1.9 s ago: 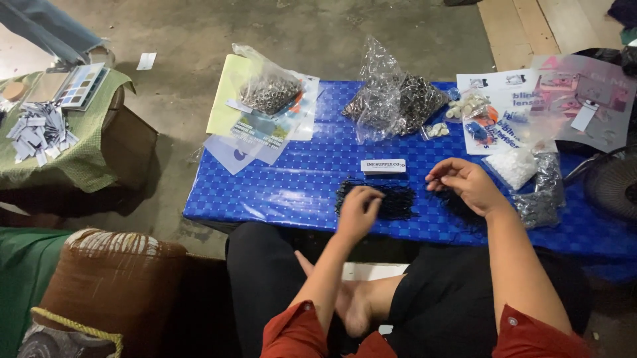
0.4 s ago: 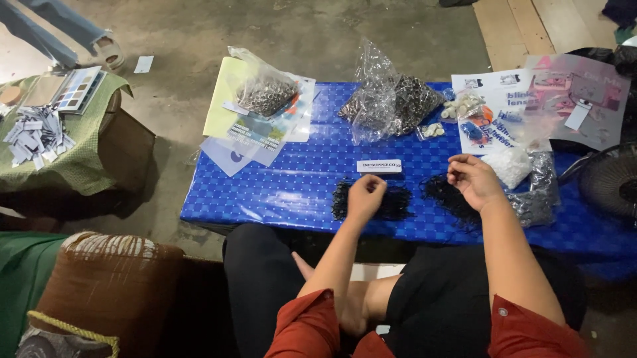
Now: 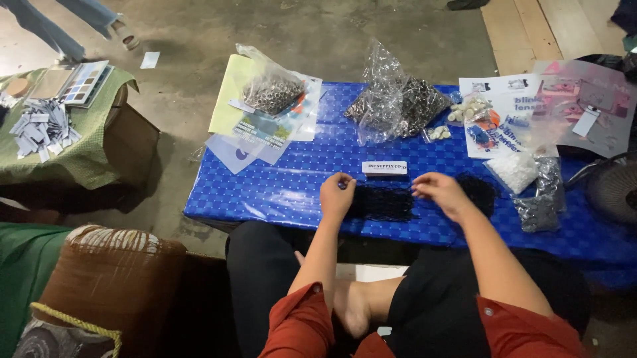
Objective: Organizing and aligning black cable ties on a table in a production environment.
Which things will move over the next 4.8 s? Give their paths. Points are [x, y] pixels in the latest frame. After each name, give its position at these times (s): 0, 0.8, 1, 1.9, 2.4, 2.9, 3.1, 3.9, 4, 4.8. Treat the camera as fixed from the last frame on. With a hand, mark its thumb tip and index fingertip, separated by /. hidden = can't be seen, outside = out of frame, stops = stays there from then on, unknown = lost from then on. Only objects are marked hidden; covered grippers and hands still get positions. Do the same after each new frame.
black cable tie: hidden [438, 181] [435, 177] [391, 190] [374, 212] hidden hidden hidden hidden hidden
left hand: [353, 182]/[352, 181] [345, 188]/[342, 187] [349, 187]/[348, 180] [371, 183]/[368, 179] [342, 214]/[338, 214] [339, 211]/[336, 206] [337, 207]/[337, 202] [331, 205]/[333, 195] [332, 206]/[334, 195] [378, 194]/[383, 188]
right hand: [417, 188]/[414, 181] [437, 182]/[436, 172] [438, 174]/[438, 165] [412, 193]/[407, 193] [407, 214]/[406, 216] [438, 188]/[434, 185] [430, 201]/[425, 200] [432, 193]/[434, 192] [436, 187]/[437, 186] [427, 179]/[427, 173]

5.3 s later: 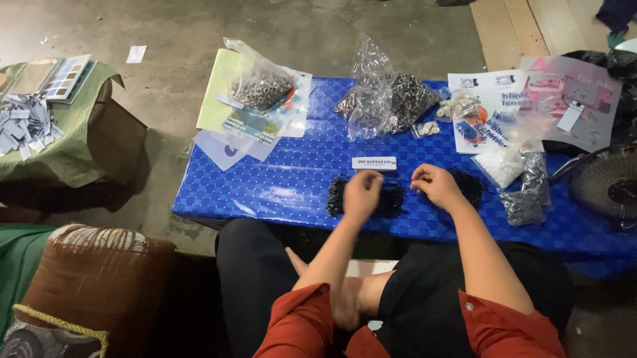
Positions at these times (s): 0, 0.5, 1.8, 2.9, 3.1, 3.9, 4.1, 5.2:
black cable tie: [396, 182] [370, 193] hidden hidden hidden hidden hidden hidden
black cable tie: hidden hidden [413, 185] [370, 182] hidden hidden hidden hidden
left hand: [380, 178]/[381, 177] [339, 193]/[339, 192] [412, 188]/[411, 182] [338, 182]/[335, 182] [338, 183]/[335, 182] [373, 224]/[381, 220] [375, 225]/[383, 220] [394, 186]/[394, 185]
right hand: [413, 183]/[412, 180] [404, 197]/[401, 196] [417, 185]/[415, 183] [406, 187]/[401, 188] [418, 179]/[413, 177] [431, 201]/[429, 204] [433, 196]/[431, 202] [417, 191]/[417, 198]

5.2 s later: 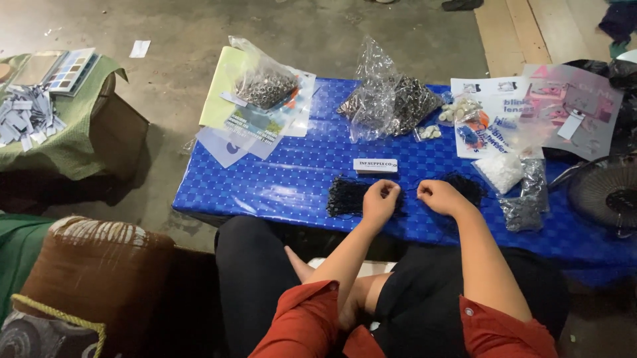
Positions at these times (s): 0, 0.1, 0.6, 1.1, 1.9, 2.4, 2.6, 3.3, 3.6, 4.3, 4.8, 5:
black cable tie: [409, 191] [405, 189] [410, 191] [382, 180] hidden hidden hidden hidden hidden hidden hidden hidden
black cable tie: hidden hidden hidden hidden hidden hidden hidden [446, 175] [425, 176] [393, 194] [384, 198] [373, 192]
left hand: [397, 188]/[397, 187] [391, 186]/[391, 184] [405, 195]/[406, 191] [343, 177]/[347, 174] [330, 207]/[336, 204] [322, 203]/[327, 197] [322, 204]/[329, 198] [322, 204]/[329, 199] [325, 205]/[332, 201] [392, 197]/[390, 194] [375, 197]/[373, 194] [346, 192]/[344, 189]
right hand: [419, 194]/[419, 201] [420, 193]/[420, 201] [415, 189]/[413, 194] [418, 181]/[415, 182] [435, 187]/[435, 189] [456, 187]/[453, 186] [438, 200]/[436, 196] [449, 176]/[446, 170] [426, 174]/[426, 162] [396, 195]/[393, 190] [396, 198]/[392, 196] [404, 193]/[399, 193]

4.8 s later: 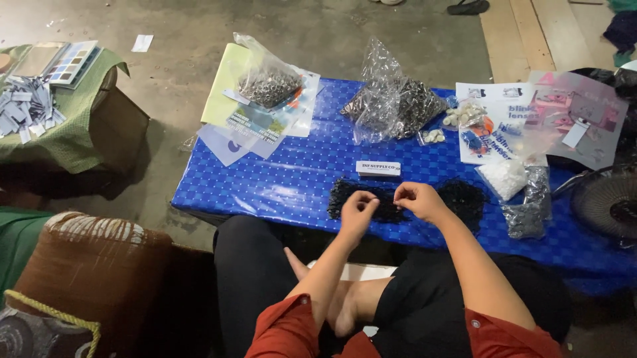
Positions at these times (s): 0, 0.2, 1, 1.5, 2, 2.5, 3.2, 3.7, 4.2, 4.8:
black cable tie: [386, 202] [375, 195] [367, 212] hidden hidden hidden hidden hidden hidden hidden
black cable tie: hidden hidden hidden [445, 179] [443, 181] [491, 166] [477, 177] [451, 173] [435, 177] [383, 180]
left hand: [377, 200]/[375, 197] [348, 194]/[346, 192] [335, 210]/[337, 207] [349, 206]/[352, 202] [430, 205]/[431, 180] [448, 189]/[450, 187] [462, 182]/[463, 176] [448, 165]/[452, 158] [431, 171]/[438, 167] [353, 179]/[357, 175]
right hand: [398, 202]/[394, 200] [406, 197]/[401, 197] [399, 217]/[397, 218] [445, 170]/[446, 162] [450, 172]/[450, 166] [512, 161]/[517, 155] [499, 170]/[504, 154] [453, 179]/[451, 174] [430, 191]/[427, 165] [415, 185]/[411, 183]

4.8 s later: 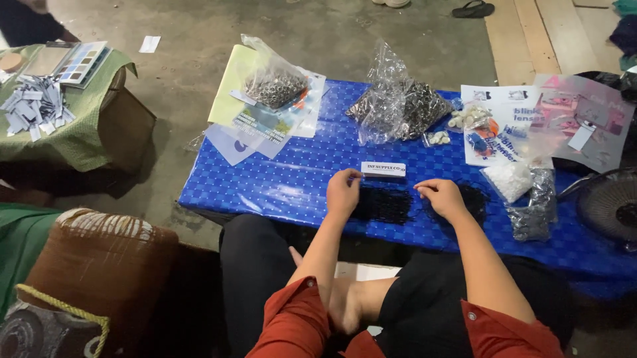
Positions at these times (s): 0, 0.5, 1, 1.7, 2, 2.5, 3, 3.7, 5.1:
black cable tie: hidden hidden hidden hidden [447, 178] [429, 178] [387, 214] [365, 204] hidden
left hand: [357, 181]/[361, 177] [344, 189]/[348, 188] [342, 191]/[345, 188] [357, 218]/[364, 215] [348, 222]/[356, 210] [346, 217]/[353, 204] [389, 221]/[387, 213] [330, 196]/[330, 199] [330, 207]/[331, 202]
right hand: [419, 188]/[415, 186] [411, 193]/[408, 193] [447, 182]/[442, 180] [442, 194]/[442, 192] [446, 175]/[446, 172] [433, 173]/[429, 173] [391, 214]/[383, 213] [401, 202]/[399, 211] [437, 205]/[433, 201]

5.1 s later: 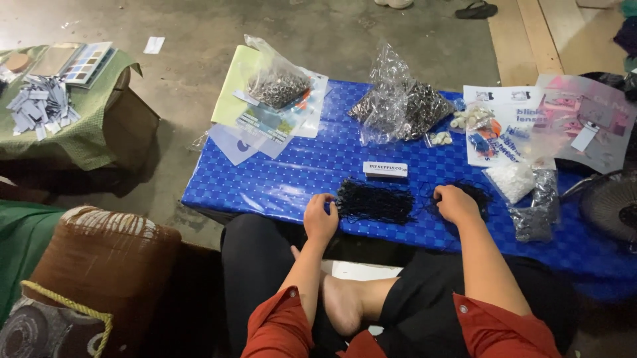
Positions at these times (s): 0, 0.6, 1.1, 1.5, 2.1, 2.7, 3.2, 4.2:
black cable tie: hidden hidden [443, 172] [428, 183] [408, 188] [380, 188] hidden hidden
left hand: [333, 205]/[333, 200] [331, 204]/[332, 200] [343, 202]/[348, 197] [395, 201]/[400, 195] [403, 186]/[402, 182] [345, 185]/[344, 184] [343, 189]/[342, 187] [353, 212]/[360, 205]
right hand: [439, 203]/[435, 199] [444, 190]/[444, 193] [455, 165]/[448, 157] [430, 174]/[430, 172] [415, 189]/[411, 191] [416, 194]/[413, 194] [444, 196]/[439, 193] [477, 182]/[476, 185]

